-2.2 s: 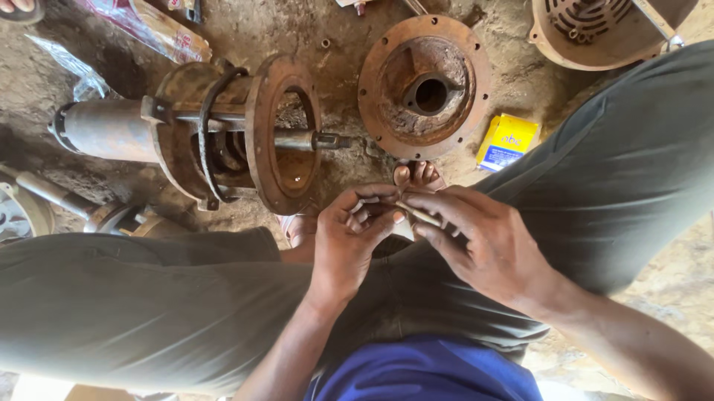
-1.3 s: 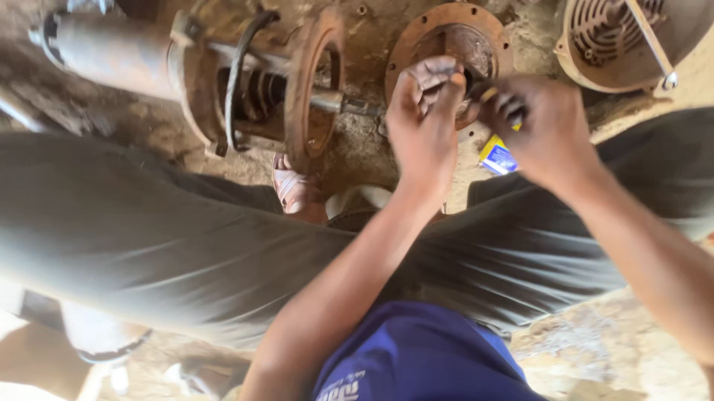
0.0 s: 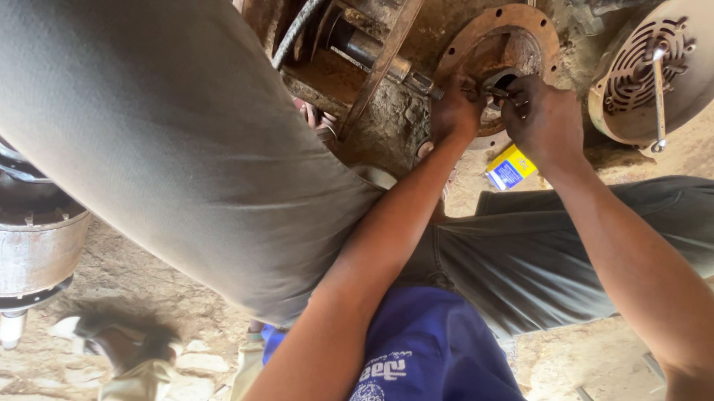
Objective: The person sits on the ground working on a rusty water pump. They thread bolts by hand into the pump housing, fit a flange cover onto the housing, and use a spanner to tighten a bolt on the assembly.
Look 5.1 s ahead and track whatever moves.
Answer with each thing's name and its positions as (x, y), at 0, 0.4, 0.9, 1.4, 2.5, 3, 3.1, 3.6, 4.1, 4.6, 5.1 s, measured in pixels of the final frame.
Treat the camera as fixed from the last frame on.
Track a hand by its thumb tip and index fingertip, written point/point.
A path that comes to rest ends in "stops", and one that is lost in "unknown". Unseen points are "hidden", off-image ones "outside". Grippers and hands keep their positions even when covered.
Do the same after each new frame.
rusty round flange cover: (498, 76) (498, 74) (503, 73) (504, 76) (509, 71) (513, 68) (513, 68) (528, 67) (502, 68) stops
threaded metal stud bolt: (498, 94) (498, 93) (499, 90) (501, 87) hidden hidden (517, 73) (509, 77) (501, 81) stops
left hand: (491, 96)/(473, 85) (489, 93)/(475, 83) (491, 92)/(479, 82) (487, 91)/(479, 77) (499, 87)/(486, 70) (507, 81)/(511, 49) (509, 83)/(515, 44) (537, 49)/(528, 31) (486, 92)/(479, 63) (484, 89)/(476, 71) (487, 92)/(478, 72)
right hand: (506, 104)/(512, 86) (503, 104)/(507, 92) (507, 100)/(515, 95) (510, 98)/(518, 93) (507, 97)/(513, 80) (520, 94)/(519, 70) (524, 93)/(524, 69) (541, 73)/(556, 53) (510, 89)/(520, 63) (506, 95)/(514, 73) (504, 91)/(509, 72)

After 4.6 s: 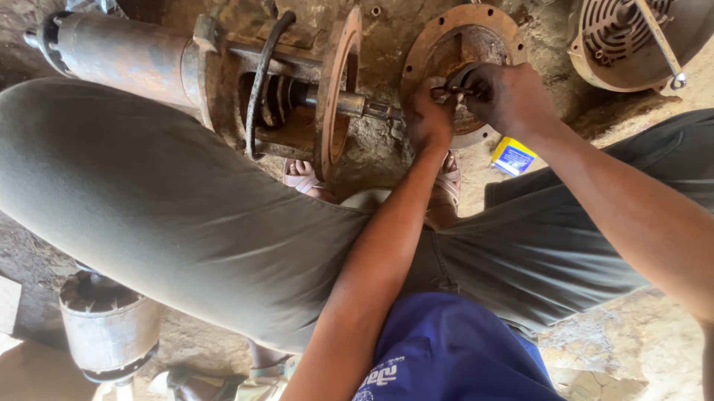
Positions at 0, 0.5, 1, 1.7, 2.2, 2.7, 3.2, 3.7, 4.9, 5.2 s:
right hand: (463, 102)/(464, 80) (460, 99)/(458, 81) (461, 103)/(467, 88) (459, 102)/(472, 85) (462, 100)/(463, 91) (469, 92)/(481, 99) (461, 98)/(470, 91) stops

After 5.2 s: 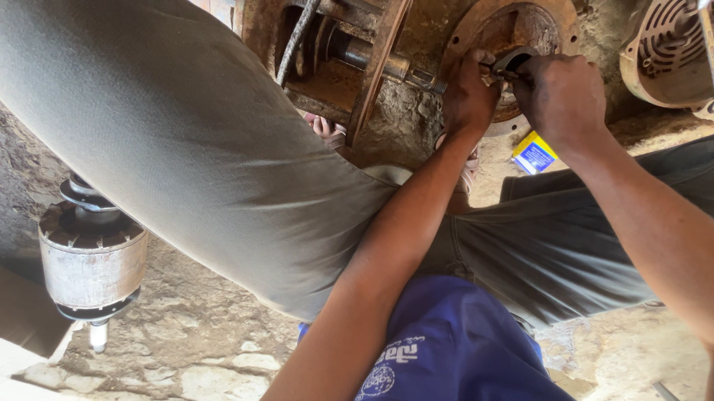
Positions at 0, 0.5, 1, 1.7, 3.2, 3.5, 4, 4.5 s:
rusty round flange cover: (509, 60) (510, 58) (511, 58) (515, 49) (580, 52) (580, 52) (580, 52) (504, 62)
threaded metal stud bolt: (508, 75) (508, 75) (510, 74) (567, 23) outside outside outside (531, 70)
left hand: (501, 83)/(489, 57) (502, 80)/(503, 61) (498, 83)/(488, 59) (556, 36)/(547, 6) (627, 18)/outside (631, 19)/outside (628, 10)/outside (512, 116)/(490, 98)
right hand: (514, 83)/(521, 76) (519, 81)/(525, 80) (521, 81)/(527, 78) (589, 14)/(586, 30) (675, 19)/outside (675, 13)/outside (688, 3)/outside (540, 76)/(545, 63)

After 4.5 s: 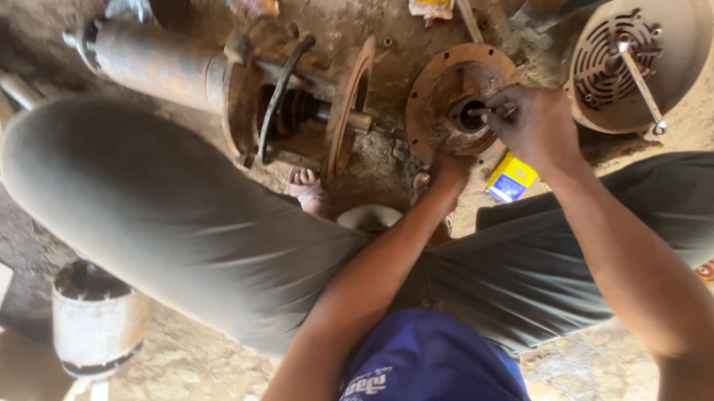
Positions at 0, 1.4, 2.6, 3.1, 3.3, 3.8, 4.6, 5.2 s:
rusty round flange cover: (464, 106) (472, 104) (474, 103) (476, 102) (475, 103) (473, 105) (477, 104) (479, 123)
threaded metal stud bolt: (481, 111) (469, 122) (469, 120) (472, 120) (473, 120) (476, 120) (474, 120) (477, 140)
left hand: (479, 151)/(457, 137) (477, 135)/(455, 125) (475, 134)/(454, 119) (471, 137)/(453, 118) (470, 132)/(454, 113) (466, 125)/(466, 106) (465, 125)/(471, 112) (470, 140)/(457, 119)
right hand: (490, 116)/(492, 104) (473, 127)/(479, 118) (473, 129)/(478, 117) (476, 127)/(485, 126) (473, 124)/(483, 122) (478, 127)/(484, 121) (485, 129)/(487, 124) (482, 151)/(491, 142)

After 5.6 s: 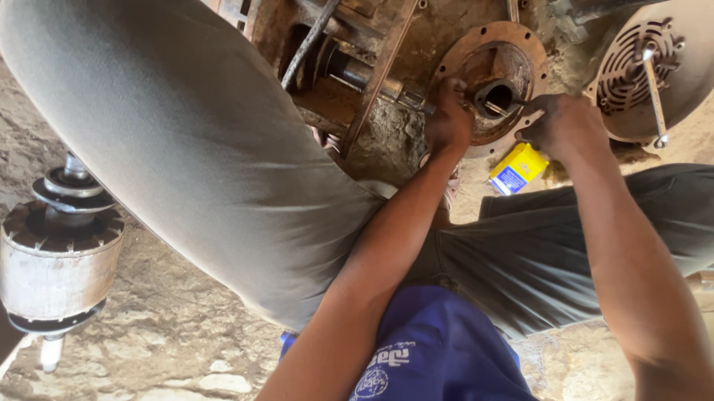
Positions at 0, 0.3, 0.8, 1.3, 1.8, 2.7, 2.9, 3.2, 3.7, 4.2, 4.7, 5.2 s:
rusty round flange cover: (488, 88) (487, 113) (504, 93) (508, 97) (511, 99) (547, 94) (564, 90) (567, 83) (529, 88) (527, 97) (527, 97) (522, 104)
threaded metal stud bolt: (495, 108) hidden hidden hidden hidden hidden hidden hidden (557, 88) (553, 101) (549, 113) (549, 113)
threaded metal stud bolt: hidden hidden hidden hidden hidden hidden hidden hidden hidden (490, 123) (509, 135) (517, 129)
left hand: (470, 107)/(460, 83) (461, 119)/(452, 100) (473, 92)/(420, 81) (454, 98)/(450, 78) (455, 103)/(431, 91) (518, 84)/(513, 103) (526, 66)/(525, 84) (512, 90)/(511, 87) (443, 154)/(434, 151) (484, 128)/(492, 118) (502, 141)/(507, 128) (494, 150)/(480, 119)
right hand: (515, 136)/(522, 116) (489, 136)/(484, 119) (488, 113)/(483, 101) (511, 134)/(497, 115) (515, 102)/(513, 105) (511, 138)/(550, 91) (541, 135)/(568, 102) (551, 144)/(571, 99) (474, 132)/(513, 72) (541, 122)/(546, 93) (522, 149)/(526, 134) (596, 116)/(601, 111)

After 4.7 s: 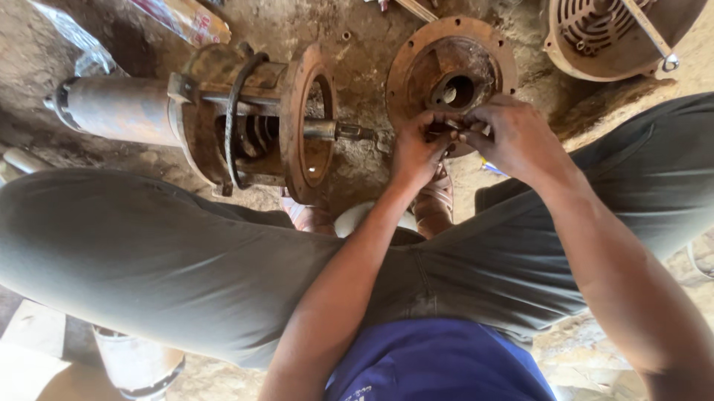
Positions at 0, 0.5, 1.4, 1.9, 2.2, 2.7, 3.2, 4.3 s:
threaded metal stud bolt: (455, 126) (459, 118) (466, 103) (468, 105) (466, 104) (468, 103) (466, 108) (468, 97)
left hand: (454, 133)/(454, 118) (453, 143)/(428, 115) (462, 127)/(454, 95) (463, 128)/(451, 94) (460, 127)/(450, 97) (467, 113)/(459, 83) (457, 103)/(462, 90) (462, 101)/(462, 77)
right hand: (468, 139)/(469, 120) (552, 69)/(556, 62) (475, 106)/(471, 90) (476, 109)/(476, 100) (474, 106)/(479, 102) (468, 105)/(475, 98) (471, 113)/(473, 97) (475, 97)/(481, 86)

